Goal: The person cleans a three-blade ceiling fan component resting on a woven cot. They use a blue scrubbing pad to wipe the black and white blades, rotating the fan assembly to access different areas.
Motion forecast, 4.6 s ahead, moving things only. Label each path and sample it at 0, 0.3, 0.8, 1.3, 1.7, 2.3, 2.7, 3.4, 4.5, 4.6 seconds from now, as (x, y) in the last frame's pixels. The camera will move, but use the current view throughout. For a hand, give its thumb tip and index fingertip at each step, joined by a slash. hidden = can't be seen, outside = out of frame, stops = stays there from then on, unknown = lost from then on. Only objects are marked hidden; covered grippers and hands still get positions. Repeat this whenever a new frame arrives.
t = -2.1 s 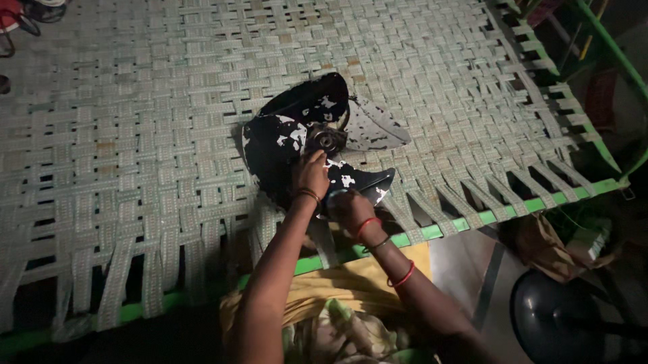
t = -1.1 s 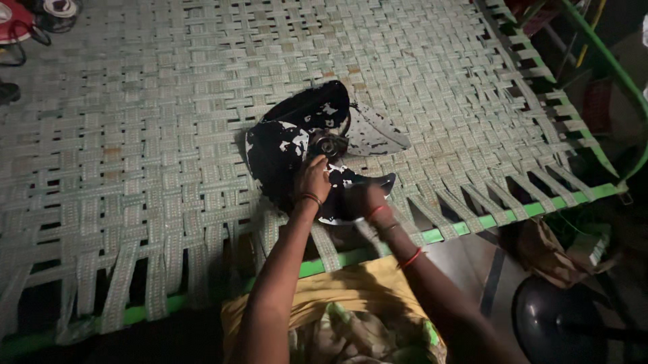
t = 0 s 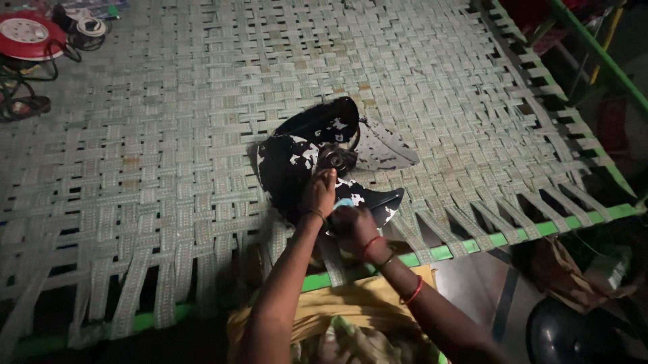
blue scrubbing pad: (344, 204) (340, 170) (332, 169) (339, 188) (384, 185) (394, 185) (358, 197) (372, 199) (344, 207) (369, 201)
left hand: (332, 171)/(330, 174) (328, 171)/(327, 161) (322, 167)/(325, 161) (333, 172)/(331, 170) stops
right hand: (338, 232)/(338, 220) (330, 204)/(325, 185) (325, 191)/(318, 180) (330, 215)/(324, 202) (372, 205)/(371, 188) (383, 199)/(379, 189) (354, 222)/(350, 204) (357, 216)/(362, 203) (337, 234)/(329, 224) (362, 219)/(356, 209)

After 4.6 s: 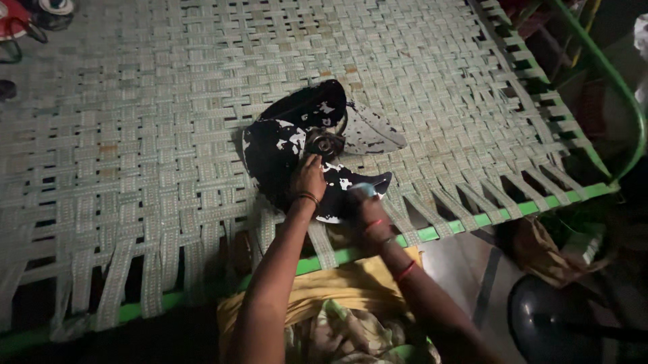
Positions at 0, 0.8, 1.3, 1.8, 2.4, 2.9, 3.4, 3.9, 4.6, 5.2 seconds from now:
blue scrubbing pad: (362, 190) (327, 180) (324, 162) (331, 166) (345, 181) (390, 177) (388, 179) (378, 185) (371, 189) (351, 182)
right hand: (355, 208)/(349, 199) (324, 217)/(315, 192) (316, 198)/(310, 176) (320, 205)/(316, 176) (342, 209)/(333, 190) (377, 188)/(378, 171) (377, 194)/(377, 173) (358, 213)/(361, 192) (355, 218)/(357, 193) (341, 212)/(336, 189)

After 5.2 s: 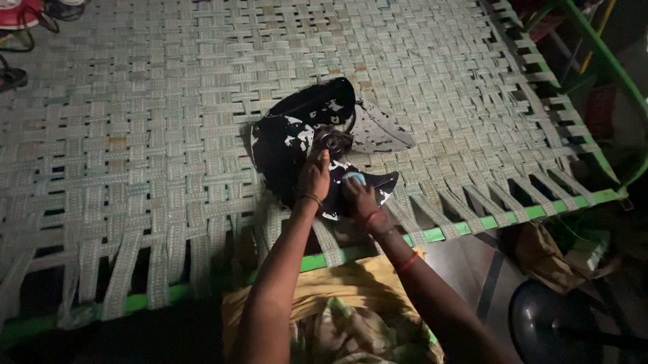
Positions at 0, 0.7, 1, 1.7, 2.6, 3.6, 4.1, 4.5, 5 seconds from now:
blue scrubbing pad: (354, 179) (336, 197) (366, 179) (345, 181) (394, 177) (335, 179) (351, 189) (355, 174) (331, 169)
left hand: (325, 153)/(322, 159) (321, 157)/(327, 148) (325, 155)/(325, 155) (329, 160)/(328, 153) (325, 166)/(328, 154) (326, 164)/(325, 151) (322, 158)/(324, 163) (323, 157)/(324, 157) (314, 156)/(321, 153)
right hand: (344, 209)/(340, 186) (334, 223)/(325, 201) (353, 210)/(349, 188) (333, 202)/(332, 179) (371, 189)/(384, 169) (324, 209)/(325, 181) (335, 217)/(343, 189) (340, 200)/(347, 171) (323, 196)/(319, 172)

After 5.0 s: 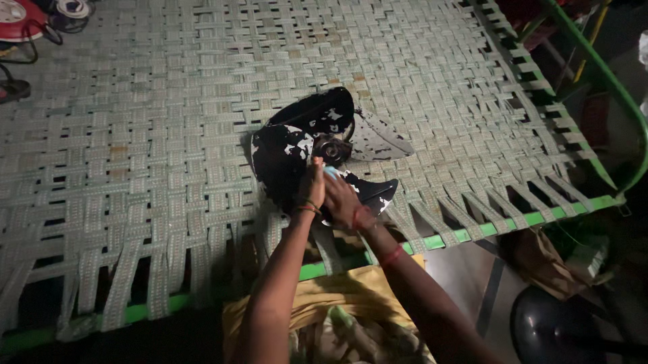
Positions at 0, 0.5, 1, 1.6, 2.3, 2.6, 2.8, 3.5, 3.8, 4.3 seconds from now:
blue scrubbing pad: (331, 173) (333, 200) (349, 184) (342, 195) (377, 189) (379, 191) (344, 195) (335, 174) (335, 191) (340, 180)
left hand: (314, 161)/(321, 157) (315, 163)/(321, 155) (326, 168)/(323, 162) (324, 171)/(326, 161) (323, 171)/(325, 160) (324, 171)/(326, 161) (324, 172)/(325, 160) (324, 167)/(319, 157) (321, 163)/(319, 160) (327, 173)/(319, 165)
right hand: (323, 200)/(319, 177) (333, 227)/(323, 205) (338, 210)/(343, 183) (330, 227)/(339, 196) (353, 229)/(368, 194) (348, 210)/(369, 187) (325, 225)/(337, 196) (324, 203)/(322, 178) (327, 223)/(325, 196) (329, 210)/(334, 183)

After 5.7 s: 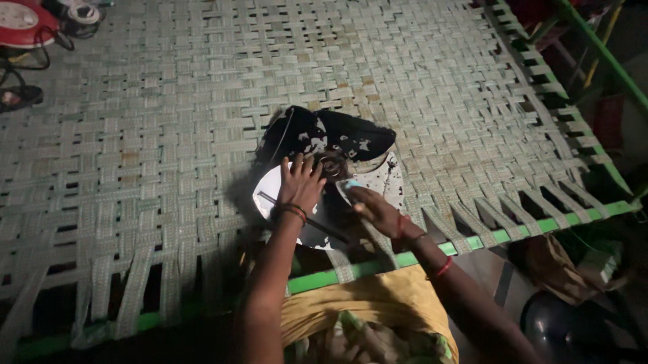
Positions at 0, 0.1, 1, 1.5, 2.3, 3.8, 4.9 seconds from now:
black and white fan blade assembly: (328, 168) (327, 171) (329, 171) (329, 169) (329, 171) (323, 167) (342, 161)
blue scrubbing pad: (351, 185) (366, 186) (346, 187) (378, 182) (382, 172) (364, 188) (329, 187)
left hand: (323, 181)/(319, 163) (323, 181)/(318, 163) (324, 182)/(319, 164) (324, 182)/(319, 166) (324, 182)/(320, 165) (346, 189)/(334, 184) (302, 162)/(325, 161)
right hand: (358, 210)/(352, 190) (366, 207)/(361, 189) (348, 211)/(342, 190) (376, 206)/(371, 186) (366, 193)/(366, 175) (360, 213)/(359, 193) (326, 219)/(321, 198)

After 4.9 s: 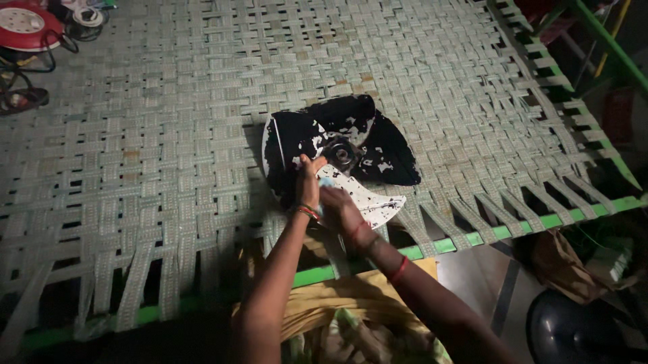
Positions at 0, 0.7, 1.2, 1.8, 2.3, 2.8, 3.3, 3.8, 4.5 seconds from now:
blue scrubbing pad: (326, 183) (370, 187) (340, 182) (343, 170) (341, 191) (363, 198) (395, 197) (397, 197) (331, 167)
left hand: (300, 157)/(324, 157) (314, 155)/(326, 158) (321, 167)/(324, 156) (324, 162)/(329, 168) (325, 169)/(325, 161) (323, 173)/(326, 162) (322, 171)/(326, 159) (323, 173)/(326, 161) (311, 160)/(320, 159)
right hand: (323, 215)/(318, 194) (353, 211)/(352, 199) (337, 205)/(333, 189) (341, 190)/(336, 177) (331, 214)/(332, 202) (347, 221)/(350, 216) (383, 223)/(380, 211) (380, 212)/(382, 208) (327, 195)/(320, 179)

